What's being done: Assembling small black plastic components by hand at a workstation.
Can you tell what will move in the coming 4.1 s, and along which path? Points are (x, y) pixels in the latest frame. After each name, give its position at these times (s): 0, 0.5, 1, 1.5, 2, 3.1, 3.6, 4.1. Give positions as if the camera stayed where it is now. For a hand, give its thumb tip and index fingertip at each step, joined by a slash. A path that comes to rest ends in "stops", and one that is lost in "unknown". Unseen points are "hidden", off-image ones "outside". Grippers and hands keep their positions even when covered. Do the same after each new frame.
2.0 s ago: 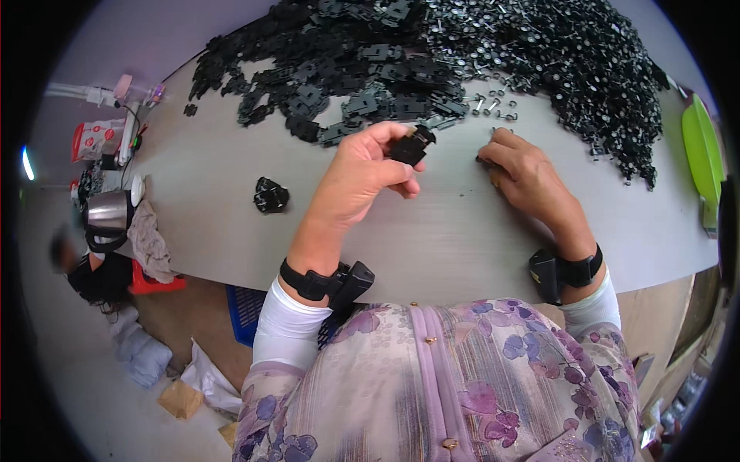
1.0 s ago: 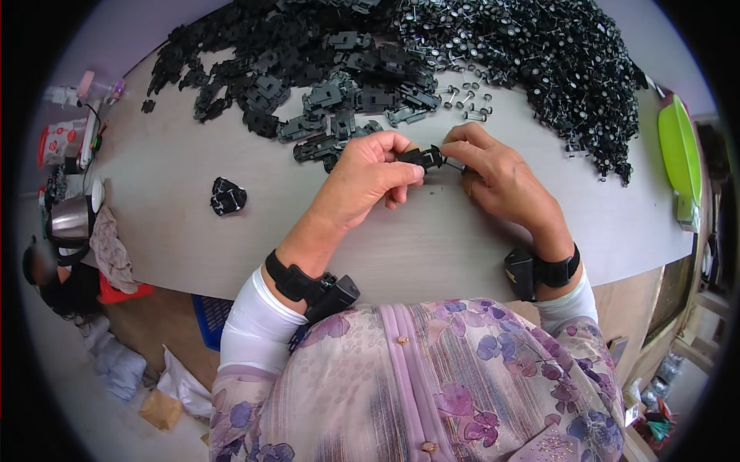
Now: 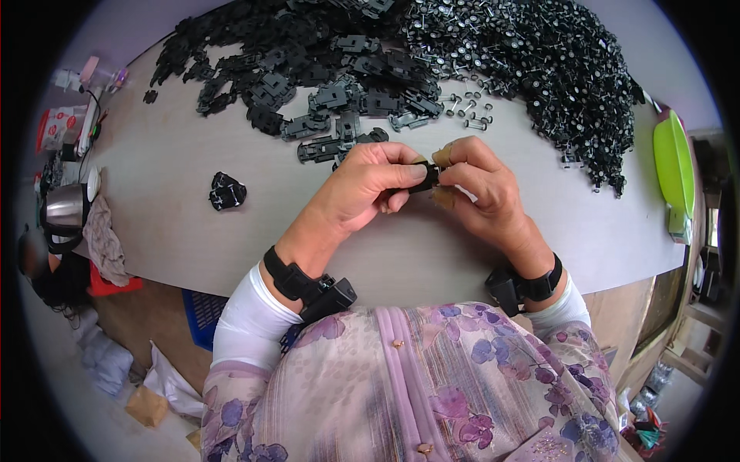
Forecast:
black plastic toy car chassis: (417, 177) (426, 178) (421, 170) (419, 166) (419, 172) (426, 176) (384, 188) hidden
small black plastic clip: hidden hidden (500, 144) (475, 174) (472, 161) (433, 174) hidden hidden
left hand: (423, 168)/(423, 171) (425, 172)/(420, 180) (418, 166)/(417, 171) (419, 163)/(425, 160) (410, 157)/(422, 155) (421, 159)/(422, 179) (388, 185)/(371, 183) (263, 167)/(246, 154)
right hand: (440, 192)/(445, 183) (498, 116)/(497, 97) (510, 145)/(508, 139) (484, 171)/(486, 164) (485, 165)/(477, 156) (443, 194)/(441, 183) (444, 179)/(440, 164) (488, 126)/(480, 116)

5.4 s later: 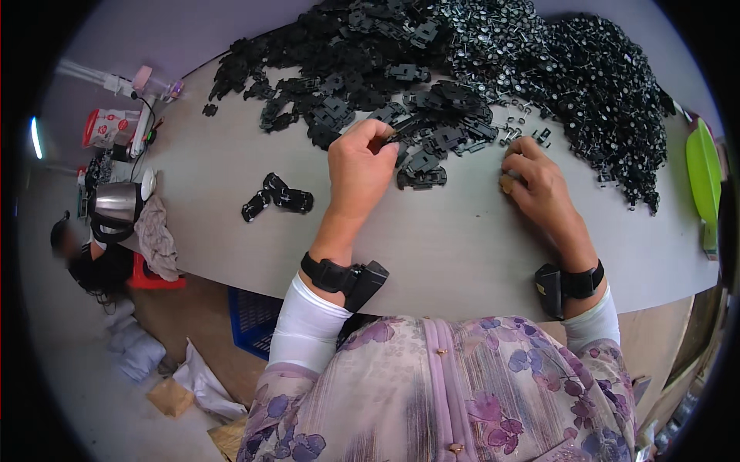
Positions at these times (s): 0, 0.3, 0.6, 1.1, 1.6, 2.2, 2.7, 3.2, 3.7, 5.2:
black plastic toy car chassis: (399, 135) (457, 178) (459, 190) (462, 195) (465, 190) (459, 197) (462, 202) (463, 199) (463, 195) (452, 201)
metal axle with black wheels: (509, 174) (496, 184) (501, 182) (509, 178) (490, 187) (474, 200) (475, 202) (475, 203) (478, 199) hidden
small black plastic clip: (541, 137) (541, 137) (541, 137) (541, 137) (541, 137) (541, 137) (541, 137) (545, 150) (537, 173) hidden
left hand: (396, 148)/(388, 140) (444, 188)/(441, 176) (454, 182)/(455, 175) (456, 181)/(451, 173) (462, 180)/(468, 183) (459, 180)/(463, 189) (465, 189)/(467, 198) (460, 184)/(465, 187) (451, 167)/(468, 184) (465, 210)/(451, 207)
right hand: (509, 179)/(510, 170) (497, 195)/(499, 182) (481, 228)/(479, 211) (511, 187)/(511, 178) (491, 203)/(495, 188) (480, 219)/(484, 213) (482, 217)/(484, 211) (551, 155)/(542, 146) (548, 182)/(547, 169) (476, 220)/(465, 202)

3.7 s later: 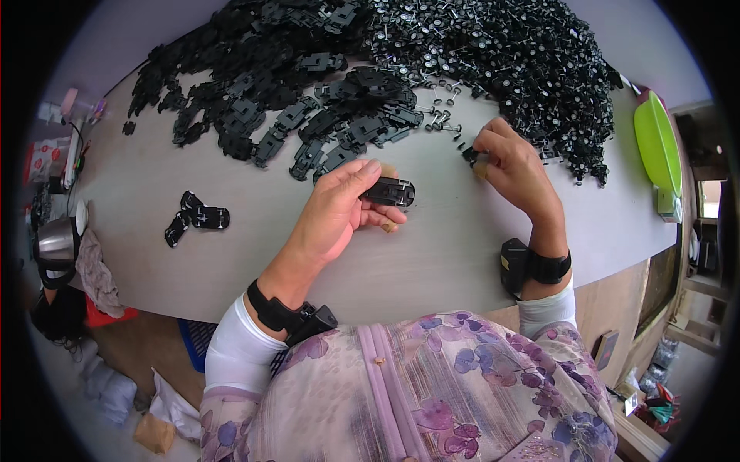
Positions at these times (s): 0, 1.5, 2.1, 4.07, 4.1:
black plastic toy car chassis: (388, 191) (378, 198) (202, 210) (239, 210) (239, 210)
metal axle with black wheels: hidden hidden (451, 133) (428, 181) (427, 182)
left hand: (373, 162)/(394, 178) (392, 207)/(376, 206) (206, 201)/(189, 187) (387, 193)/(400, 177) (387, 191)/(400, 179)
right hand: (486, 164)/(484, 151) (406, 216)/(391, 199) (460, 139)/(450, 123) (436, 196)/(435, 179) (435, 198)/(433, 181)

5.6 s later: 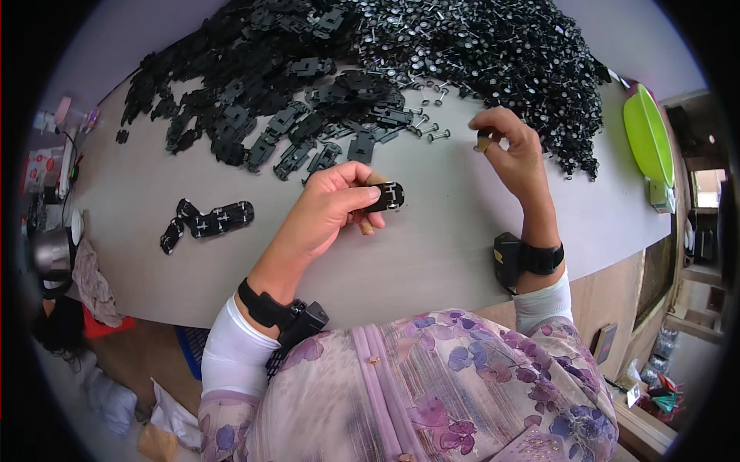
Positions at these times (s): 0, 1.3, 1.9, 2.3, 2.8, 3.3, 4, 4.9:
black plastic toy car chassis: (383, 196) (383, 199) (387, 203) (352, 210) (237, 221) stops
black plastic toy car chassis: (362, 147) (362, 147) (362, 147) (362, 147) (362, 147) (354, 147) (377, 172) (380, 184)
metal axle with black wheels: hidden hidden hidden hidden hidden (437, 149) (424, 171) (411, 185)
small black plastic clip: (483, 135) (397, 194) (394, 198) hidden hidden hidden hidden hidden
left hand: (375, 189)/(383, 186) (368, 170)/(401, 178) (380, 182)/(390, 200) (377, 216)/(354, 214) (253, 200)/(232, 181) (370, 158)/(364, 134) (378, 178)/(378, 158) (391, 181)/(389, 160)
right hand: (485, 138)/(481, 123) (418, 202)/(410, 193) (410, 214)/(407, 209) (385, 225)/(375, 211) (440, 147)/(442, 141) (442, 155)/(442, 145) (426, 190)/(424, 173) (419, 202)/(417, 186)

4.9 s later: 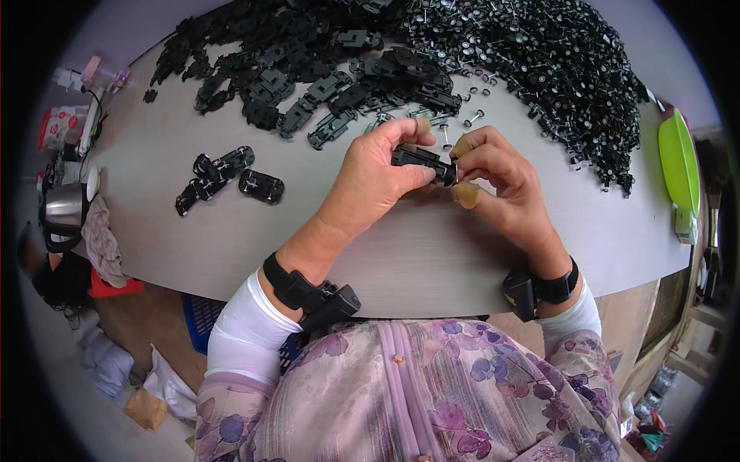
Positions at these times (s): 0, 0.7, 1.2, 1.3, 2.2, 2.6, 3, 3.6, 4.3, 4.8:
black plastic toy car chassis: (423, 164) (437, 183) (434, 181) (429, 183) (435, 164) (434, 168) (438, 170) (437, 172) (442, 174) (443, 184)
small black plastic clip: hidden hidden hidden hidden hidden (518, 89) (512, 122) (531, 145) (511, 155) (448, 177)
left hand: (434, 164)/(433, 142) (427, 161)/(443, 174) (435, 157)/(442, 172) (428, 159)/(436, 174) (430, 149)/(437, 152) (429, 153)/(435, 159) (429, 156)/(434, 164) (428, 159)/(432, 164) (426, 145)/(443, 160) (440, 156)/(452, 178)
right hand: (461, 190)/(461, 172) (464, 197)/(465, 195) (464, 193)/(471, 194) (459, 197)/(464, 196) (497, 100)/(493, 87) (532, 111)/(526, 96) (526, 129)/(514, 114) (541, 154)/(536, 141) (520, 161)/(515, 150) (456, 199)/(451, 187)

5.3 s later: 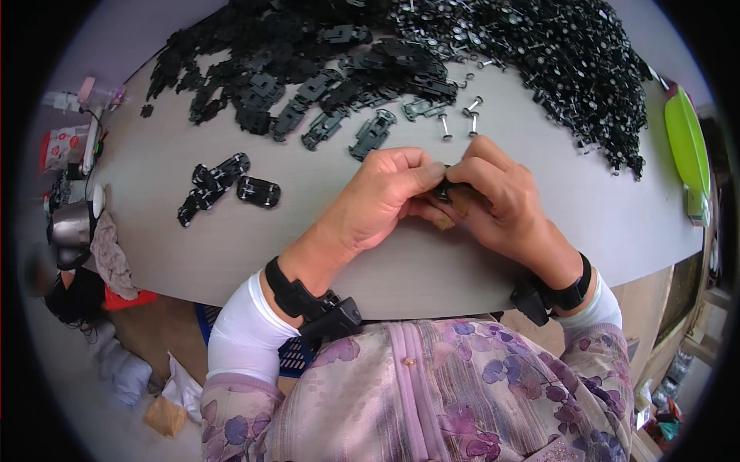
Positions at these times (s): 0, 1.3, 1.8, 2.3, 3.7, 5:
black plastic toy car chassis: (442, 187) (247, 209) stops
black plastic toy car chassis: (372, 134) (396, 134) (431, 164) (440, 179) (433, 169) (427, 160)
metal axle with black wheels: (474, 124) (475, 142) (449, 163) (456, 179) (444, 169) (440, 159)
small black plastic clip: hidden hidden hidden hidden (517, 165) (466, 180)
left hand: (442, 164)/(443, 184) (384, 146)/(382, 120) (433, 172)/(434, 167) (441, 181)/(444, 181) (429, 166)/(435, 160) (418, 151)/(427, 147)
right hand: (463, 192)/(453, 181) (476, 158)/(476, 138) (458, 183)/(458, 172) (452, 198)/(461, 191) (522, 180)/(529, 160) (481, 180)/(471, 176)

